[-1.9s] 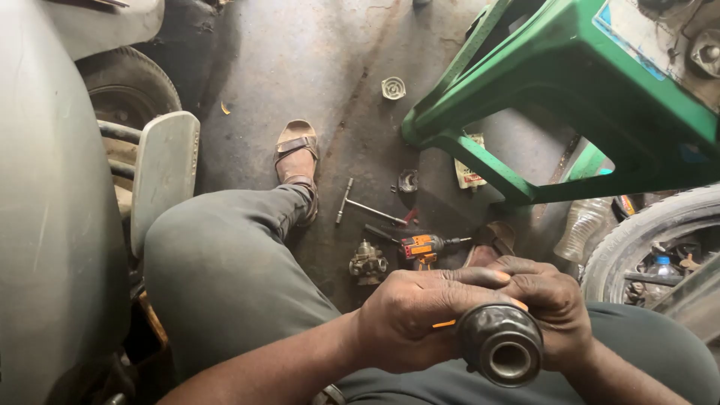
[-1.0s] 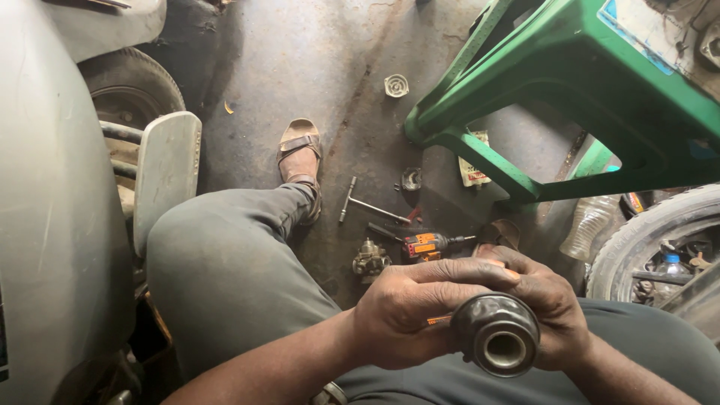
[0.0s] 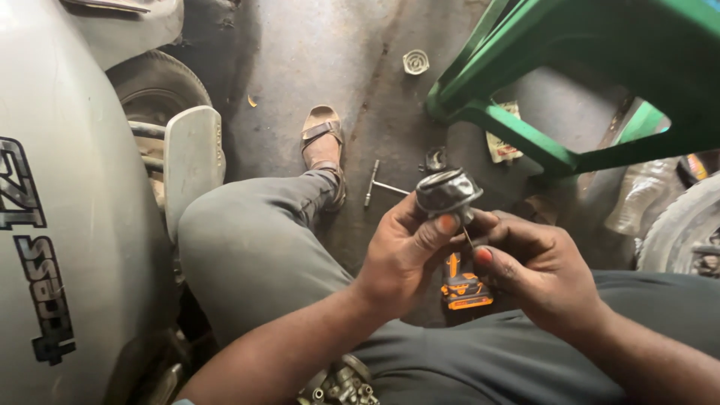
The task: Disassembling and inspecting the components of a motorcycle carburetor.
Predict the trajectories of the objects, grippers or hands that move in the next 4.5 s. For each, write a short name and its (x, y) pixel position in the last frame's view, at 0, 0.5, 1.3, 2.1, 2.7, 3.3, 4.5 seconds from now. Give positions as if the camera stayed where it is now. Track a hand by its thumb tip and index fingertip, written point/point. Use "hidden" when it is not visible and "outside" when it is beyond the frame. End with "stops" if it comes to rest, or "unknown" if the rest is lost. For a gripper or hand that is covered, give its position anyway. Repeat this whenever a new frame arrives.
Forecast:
black rubber diaphragm slide with needle: (448, 197) (450, 195) (459, 202) (465, 209) (473, 216) (478, 221) (471, 229)
left hand: (445, 221)/(465, 200) (449, 214)/(468, 191) (459, 227)/(474, 200) (462, 239)/(465, 206) (469, 250)/(479, 225) (473, 251)/(489, 229) (472, 264)/(472, 216)
right hand: (481, 254)/(469, 255) (480, 247)/(480, 253) (486, 246)/(483, 250) (528, 234)/(529, 219) (526, 273)/(535, 224) (591, 280)/(481, 255) (539, 219)/(534, 209)

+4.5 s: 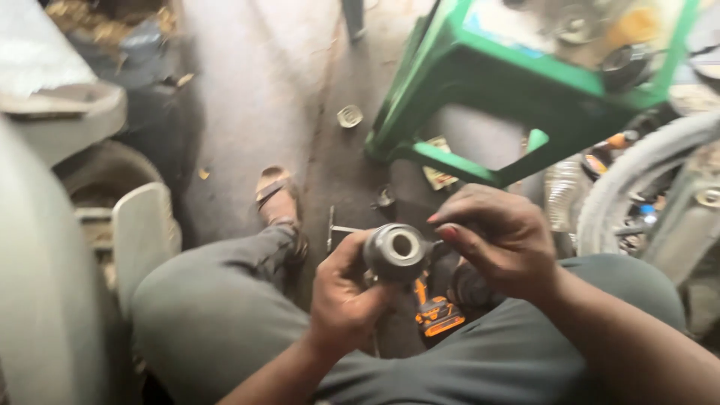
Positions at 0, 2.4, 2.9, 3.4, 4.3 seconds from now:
black rubber diaphragm slide with needle: (396, 252) hidden hidden (510, 171) (445, 169)
silver carburetor body with bracket: hidden outside (303, 402) (370, 271) (437, 285)
left hand: (402, 282)/(396, 241) outside/(331, 387) outside/(295, 376) (318, 260)/(343, 229) (400, 269)/(439, 247)

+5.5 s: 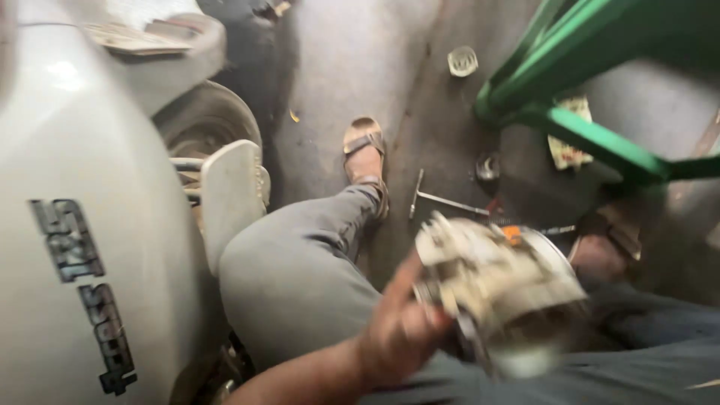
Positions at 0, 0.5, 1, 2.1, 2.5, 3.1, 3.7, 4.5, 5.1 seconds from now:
black rubber diaphragm slide with needle: hidden hidden hidden (519, 276) (502, 258) (497, 242) (521, 216) (503, 228) (498, 230)
silver carburetor body with bracket: (501, 292) (466, 244) (481, 237) (463, 238) (463, 235) (462, 217) (464, 210) (457, 213) (456, 214)
left hand: (435, 312)/(472, 241) (433, 263)/(446, 200) (462, 260)/(461, 197) (417, 226)/(470, 204) (418, 220)/(463, 201) (416, 220)/(439, 195) (427, 219)/(452, 197) (426, 221)/(446, 195) (426, 222)/(446, 195)

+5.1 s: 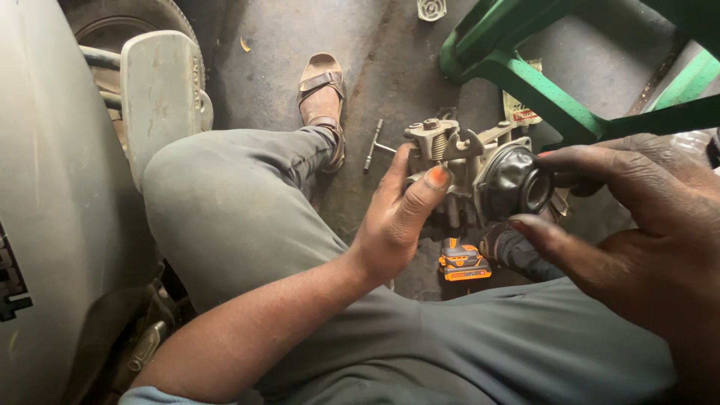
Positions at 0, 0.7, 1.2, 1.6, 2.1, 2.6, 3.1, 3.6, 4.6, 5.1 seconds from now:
black rubber diaphragm slide with needle: (516, 185) (514, 187) (514, 190) (510, 197) (490, 178) (486, 183) (474, 278) (478, 290) (589, 110) (599, 69)
silver carburetor body with bracket: (467, 169) (469, 171) (471, 173) (473, 180) (460, 168) (459, 172) (470, 243) (466, 257) (538, 129) (537, 104)
left hand: (438, 173)/(456, 150) (438, 172)/(457, 154) (437, 172)/(464, 154) (436, 177)/(462, 157) (425, 171)/(447, 139) (429, 168)/(463, 149) (440, 221)/(488, 187) (443, 183)/(477, 216) (402, 123)/(417, 115) (494, 252)/(500, 154)
right hand: (518, 216)/(550, 151) (514, 217)/(543, 153) (527, 217)/(548, 156) (556, 204)/(572, 159) (587, 175)/(593, 146) (578, 184)/(577, 152) (587, 222)/(539, 167) (564, 254)/(483, 167) (617, 125)/(539, 105) (489, 197)/(523, 116)

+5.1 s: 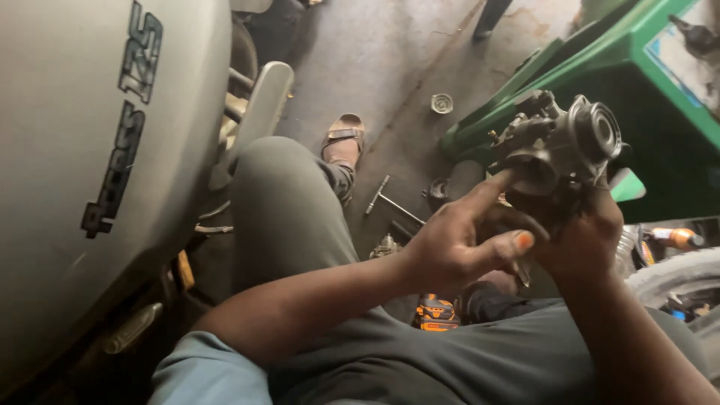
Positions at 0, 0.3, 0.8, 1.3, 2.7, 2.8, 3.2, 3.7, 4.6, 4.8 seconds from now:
black rubber diaphragm slide with needle: (596, 133) (540, 148) (517, 155) (478, 171) (471, 188) (471, 184) (469, 164) (477, 175) (470, 182) (482, 191)
silver carburetor body with bracket: (554, 149) (533, 144) (516, 148) (491, 157) (480, 161) (477, 159) (466, 141) (460, 150) (468, 158) (479, 169)
left hand: (518, 237)/(523, 178) (498, 189)/(521, 152) (471, 168)/(506, 158) (450, 152)/(483, 157) (460, 158)/(487, 170) (457, 158)/(481, 164) (437, 141)/(470, 151) (446, 153)/(461, 143) (440, 157)/(469, 166) (443, 158)/(478, 171)
right hand: (511, 208)/(541, 158) (561, 176)/(549, 150) (554, 180)/(537, 159) (507, 203)/(525, 170) (497, 201)/(499, 172) (502, 202)/(504, 168) (522, 199)/(532, 175) (475, 231)/(488, 184) (483, 234)/(504, 183) (479, 229)/(510, 164)

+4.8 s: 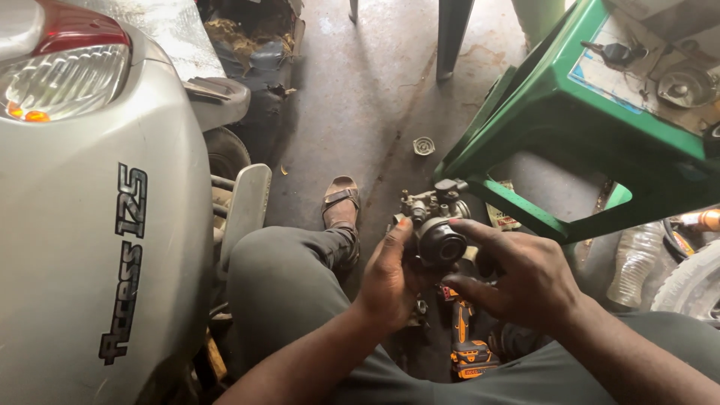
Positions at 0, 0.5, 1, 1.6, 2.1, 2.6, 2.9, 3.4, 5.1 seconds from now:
black rubber diaphragm slide with needle: (443, 244) (448, 241) (431, 231) (424, 219) (426, 220) (438, 231) (439, 232) (434, 225) (426, 227)
silver carburetor body with bracket: (436, 223) (441, 227) (432, 220) (425, 212) (427, 213) (430, 221) (431, 224) (425, 218) (434, 216)
left hand: (400, 221)/(438, 223) (405, 217)/(446, 218) (387, 212)/(435, 213) (380, 214)/(422, 214) (380, 215)/(424, 216) (394, 222)/(433, 227) (395, 223)/(431, 227) (389, 219)/(426, 222) (392, 210)/(427, 211)
right hand: (450, 280)/(457, 217) (455, 278)/(456, 207) (464, 272)/(470, 208) (449, 281)/(450, 218) (455, 267)/(463, 209) (444, 255)/(451, 220) (442, 257)/(444, 234) (444, 265)/(445, 241) outside

